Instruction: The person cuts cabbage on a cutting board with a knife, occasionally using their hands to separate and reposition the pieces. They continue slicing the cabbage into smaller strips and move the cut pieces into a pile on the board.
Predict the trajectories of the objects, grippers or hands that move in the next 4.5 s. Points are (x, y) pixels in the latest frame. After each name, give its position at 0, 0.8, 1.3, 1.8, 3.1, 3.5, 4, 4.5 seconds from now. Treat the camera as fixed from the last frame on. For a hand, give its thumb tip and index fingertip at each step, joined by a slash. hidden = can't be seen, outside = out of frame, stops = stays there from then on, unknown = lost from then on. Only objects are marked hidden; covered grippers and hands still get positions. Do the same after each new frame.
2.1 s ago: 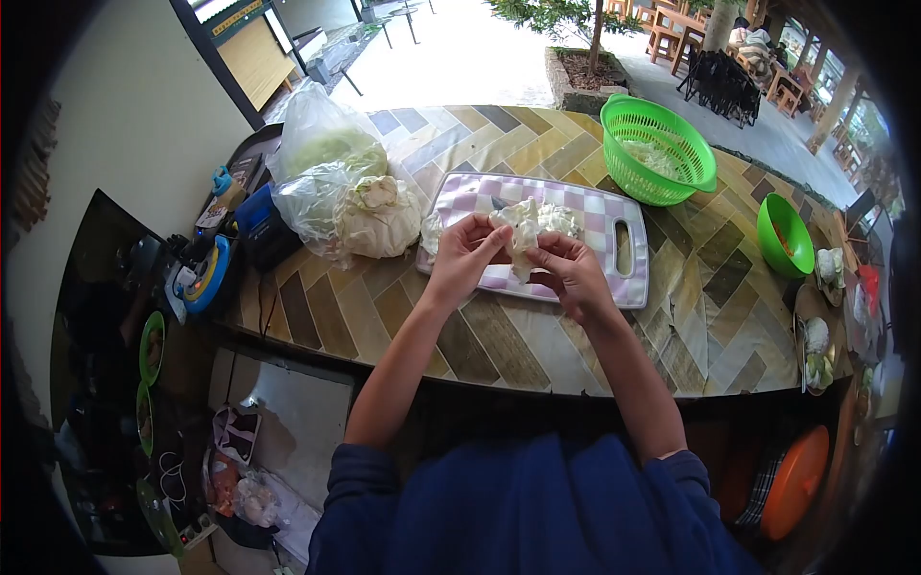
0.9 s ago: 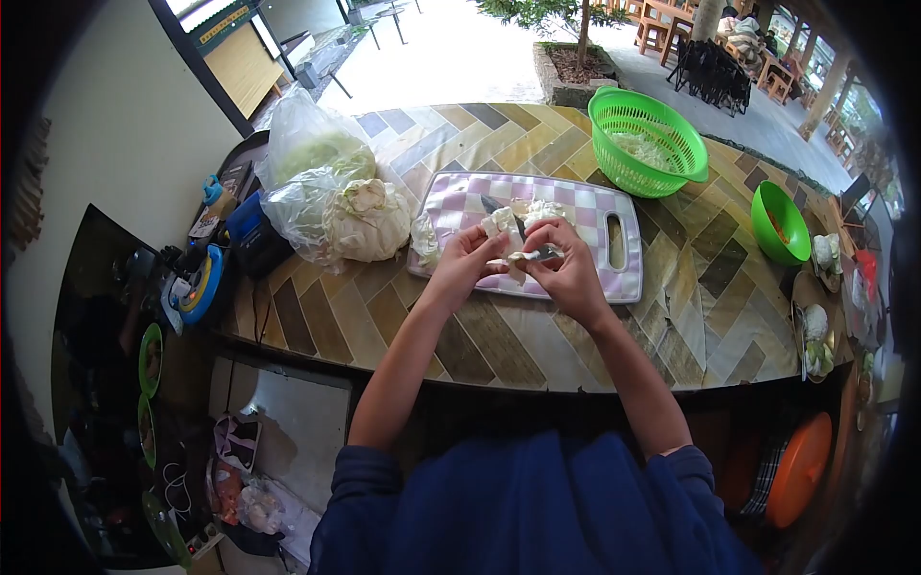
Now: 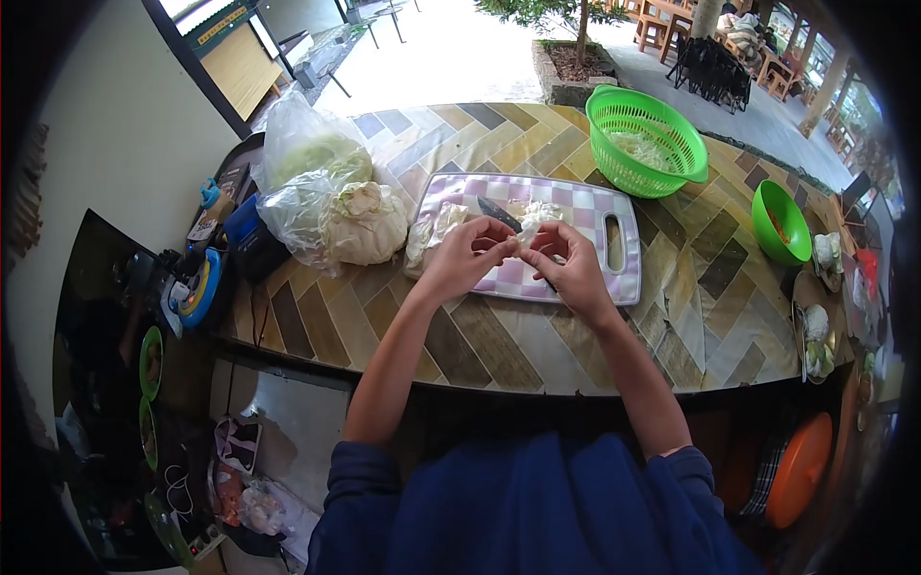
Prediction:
black-handled kitchen knife: (514, 227) (530, 240) (518, 251) (513, 233) (518, 233) (516, 248) (514, 228) (510, 245)
folded cabbage leaf piece: (520, 246) (492, 234) (493, 227) (499, 229) (501, 233) stops
left hand: (514, 242)/(509, 238) (500, 237)/(491, 231) (498, 241)/(495, 234) (500, 240)/(500, 233) (503, 241)/(495, 241) stops
right hand: (521, 252)/(530, 234) (562, 295)/(558, 259) (548, 325)/(541, 278) (545, 290)/(537, 247) (543, 280)/(541, 244) (540, 306)/(539, 266) (539, 285)/(536, 243) (538, 314)/(535, 270)

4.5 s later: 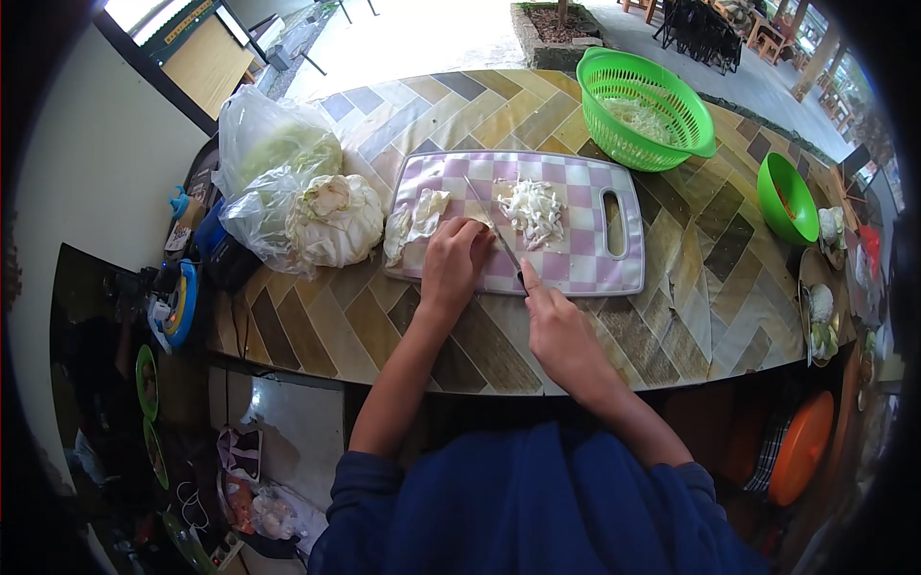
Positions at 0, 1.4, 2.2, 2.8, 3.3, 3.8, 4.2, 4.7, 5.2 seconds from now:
black-handled kitchen knife: (498, 236) (494, 230) (492, 219) (495, 237) (484, 219) (499, 229) (498, 238) (494, 225) (498, 237)
right hand: (532, 311)/(527, 262) (525, 285)/(522, 243) (522, 283)/(518, 237) (527, 302)/(524, 257) (521, 296)/(509, 245) (530, 291)/(526, 246) (530, 303)/(525, 257) (531, 297)/(521, 251) (533, 302)/(528, 257)

